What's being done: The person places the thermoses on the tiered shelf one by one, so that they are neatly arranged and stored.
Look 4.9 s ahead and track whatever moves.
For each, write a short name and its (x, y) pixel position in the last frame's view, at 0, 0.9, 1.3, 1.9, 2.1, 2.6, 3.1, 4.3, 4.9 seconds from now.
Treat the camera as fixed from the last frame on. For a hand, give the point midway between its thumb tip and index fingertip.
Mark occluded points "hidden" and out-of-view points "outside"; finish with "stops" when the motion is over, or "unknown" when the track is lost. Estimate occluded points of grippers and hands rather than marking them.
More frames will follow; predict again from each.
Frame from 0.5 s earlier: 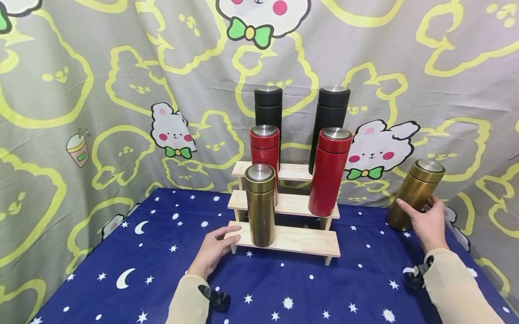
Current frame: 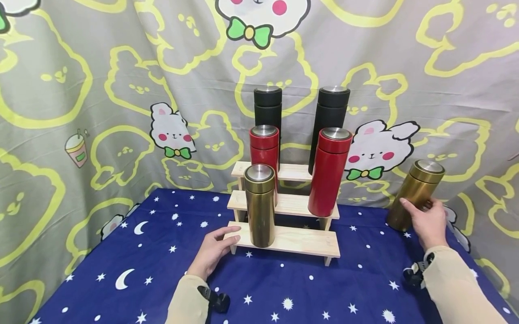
gold thermos with silver top: (414, 194) (418, 199) (416, 200) (413, 204) (412, 206) (410, 210) (411, 213) (404, 215) (406, 218)
right hand: (417, 198) (420, 202) (419, 203) (415, 208) (414, 209) (415, 212) (413, 215) (408, 218) (409, 222)

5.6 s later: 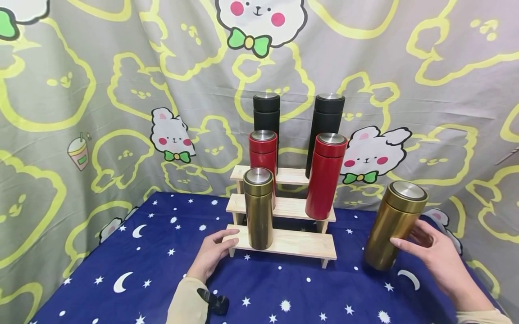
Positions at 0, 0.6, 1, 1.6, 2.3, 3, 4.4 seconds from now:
gold thermos with silver top: (394, 225) (386, 223) (383, 224) (379, 223) (369, 219) (362, 217) (330, 214)
right hand: (399, 228) (392, 226) (388, 226) (384, 226) (373, 221) (366, 220) (334, 217)

